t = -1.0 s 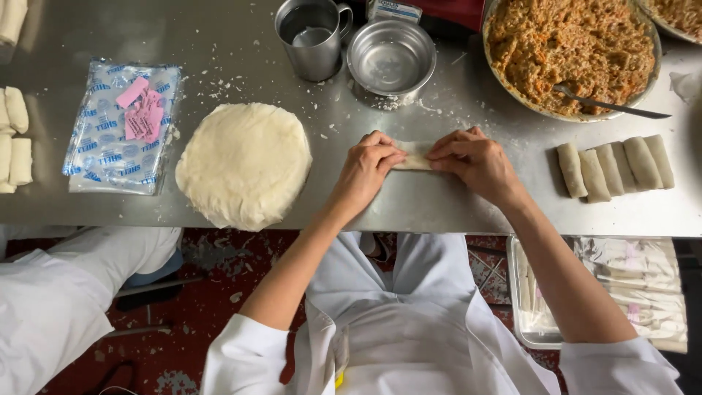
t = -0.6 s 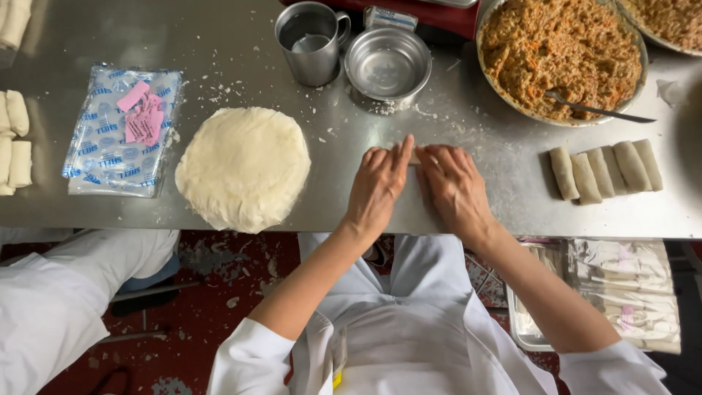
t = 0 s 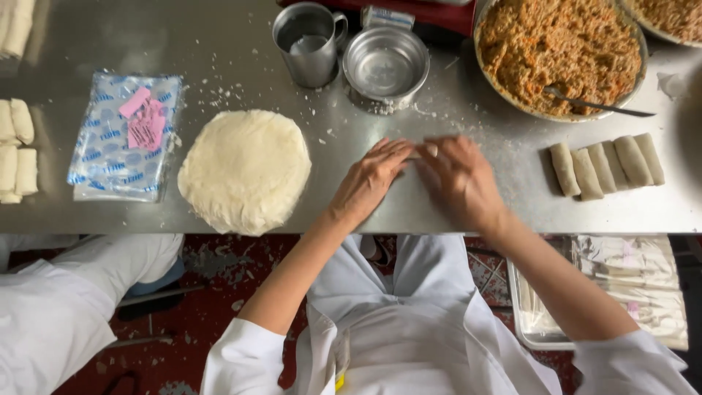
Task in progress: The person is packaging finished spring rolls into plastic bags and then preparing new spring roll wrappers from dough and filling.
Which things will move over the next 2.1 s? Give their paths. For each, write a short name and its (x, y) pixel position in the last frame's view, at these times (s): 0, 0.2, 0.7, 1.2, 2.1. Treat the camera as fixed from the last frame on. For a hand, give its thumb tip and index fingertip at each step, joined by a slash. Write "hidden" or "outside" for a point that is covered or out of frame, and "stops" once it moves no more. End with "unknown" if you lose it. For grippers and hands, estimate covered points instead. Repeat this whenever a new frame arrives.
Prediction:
pale spring roll: (414, 156) (415, 144) (421, 225) (421, 217) hidden
left hand: (406, 169)/(416, 153) (406, 161)/(414, 140) (411, 234)/(419, 207) (416, 222)/(420, 207) (237, 215)/(231, 206)
right hand: (425, 165)/(420, 154) (425, 159)/(419, 140) (428, 227)/(420, 196) (427, 216)/(425, 205) (458, 160)/(461, 153)

